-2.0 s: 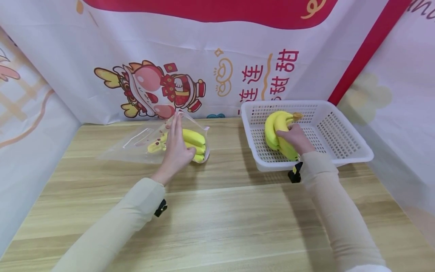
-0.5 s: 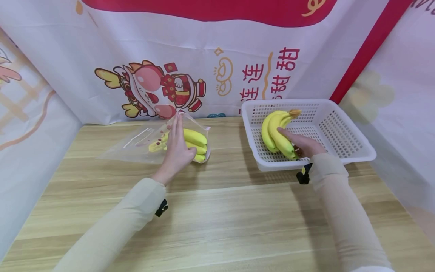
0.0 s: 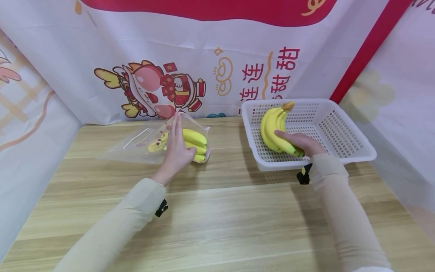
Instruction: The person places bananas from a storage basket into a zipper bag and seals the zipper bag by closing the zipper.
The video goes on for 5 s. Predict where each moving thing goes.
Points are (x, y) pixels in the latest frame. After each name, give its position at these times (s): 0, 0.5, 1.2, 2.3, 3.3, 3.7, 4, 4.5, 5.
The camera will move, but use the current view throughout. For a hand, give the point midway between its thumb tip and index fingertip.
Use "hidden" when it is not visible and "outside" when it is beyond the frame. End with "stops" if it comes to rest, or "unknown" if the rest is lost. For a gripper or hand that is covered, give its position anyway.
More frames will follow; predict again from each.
bunch of yellow bananas: (277, 132) (272, 135) (273, 135) (257, 111) (224, 128) (221, 130) (218, 127) (210, 124) (203, 126)
right hand: (274, 139) (279, 144) (282, 134) (268, 110) (235, 122) (231, 123) (230, 123) (224, 127) (215, 132)

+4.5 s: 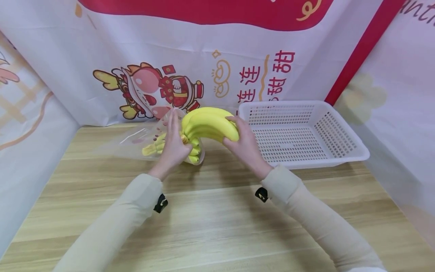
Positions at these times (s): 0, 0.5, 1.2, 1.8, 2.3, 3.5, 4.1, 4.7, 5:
clear zipper bag: (154, 141) (154, 142) (153, 141) (154, 140) (155, 138) (183, 130) (188, 126) (192, 125) (198, 127)
bunch of yellow bananas: (208, 125) (201, 126) (197, 129) (194, 131) (192, 129) (185, 118) (183, 120) (179, 130) (184, 130)
bunch of yellow bananas: (190, 152) (190, 152) (190, 152) (190, 152) (190, 152) (192, 144) (189, 146) (193, 144) (202, 143)
left hand: (180, 127) (178, 126) (177, 123) (184, 125) (181, 120) (182, 104) (178, 99) (172, 101) (169, 104)
right hand: (223, 128) (214, 132) (210, 135) (208, 137) (202, 135) (207, 113) (210, 116) (218, 107) (227, 102)

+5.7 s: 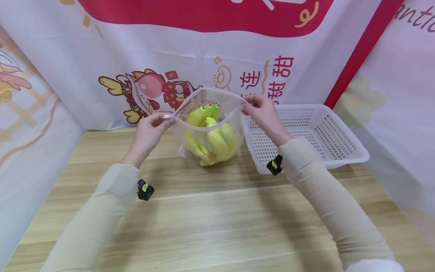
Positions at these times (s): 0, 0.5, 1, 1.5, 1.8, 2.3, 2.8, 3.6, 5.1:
clear zipper bag: (208, 128) (207, 130) (204, 134) (206, 135) (206, 132) (206, 133) (205, 135) (204, 136) (203, 138)
bunch of yellow bananas: (196, 131) (197, 132) (193, 135) (194, 137) (194, 138) (194, 138) (194, 140) (193, 141) (192, 143)
bunch of yellow bananas: (221, 141) (222, 140) (217, 144) (219, 145) (218, 146) (218, 147) (218, 148) (217, 151) (218, 152)
left hand: (171, 117) (164, 111) (158, 109) (166, 108) (170, 107) (171, 104) (176, 103) (180, 105) (175, 105)
right hand: (238, 104) (241, 101) (241, 103) (244, 106) (242, 101) (217, 89) (188, 94) (179, 103) (181, 111)

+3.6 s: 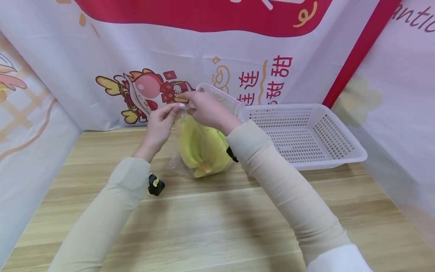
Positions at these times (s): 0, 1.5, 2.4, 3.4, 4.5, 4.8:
right hand: (178, 104) (180, 111) (193, 113) (191, 114) (197, 116) (197, 116)

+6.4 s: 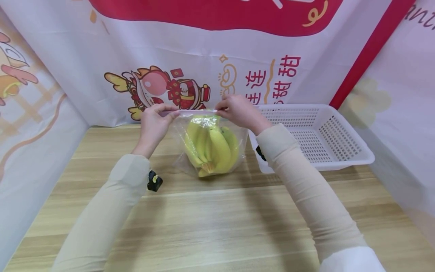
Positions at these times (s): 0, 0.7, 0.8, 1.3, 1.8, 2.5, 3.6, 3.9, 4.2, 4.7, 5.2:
bunch of yellow bananas: (197, 142) (196, 142) (197, 142) (196, 142) (195, 142) (195, 142) (194, 140) (194, 138) (194, 135) stops
bunch of yellow bananas: (224, 150) (223, 149) (223, 149) (222, 150) (221, 150) (221, 150) (220, 149) (220, 147) (219, 145) (219, 143) (217, 142)
left hand: (176, 110) (174, 111) (173, 111) (171, 110) (170, 110) (169, 110) (165, 113) (169, 115) (175, 117) (180, 121) (181, 122)
right hand: (212, 114) (218, 114) (220, 113) (224, 112) (230, 111) (236, 111) (245, 111) (243, 111) (239, 116) (233, 119) (230, 120)

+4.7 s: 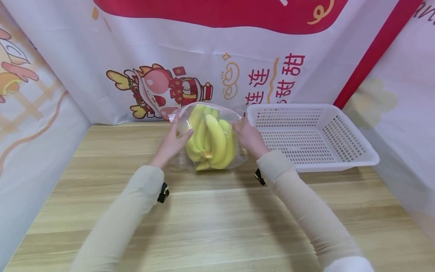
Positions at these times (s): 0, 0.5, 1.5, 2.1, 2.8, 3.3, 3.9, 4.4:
clear zipper bag: (209, 137) (207, 136) (207, 134) (206, 134) (194, 133) (174, 131) (168, 133) (171, 134)
bunch of yellow bananas: (197, 132) (196, 131) (196, 129) (195, 130) (185, 128) (165, 127) (159, 130) (161, 131)
bunch of yellow bananas: (221, 143) (219, 141) (217, 141) (216, 142) (205, 141) (185, 139) (180, 141) (182, 142)
left hand: (182, 120) (182, 120) (179, 119) (174, 124) (169, 127) (147, 124) (139, 126) (141, 125)
right hand: (235, 118) (232, 119) (227, 124) (224, 132) (207, 133) (189, 134) stops

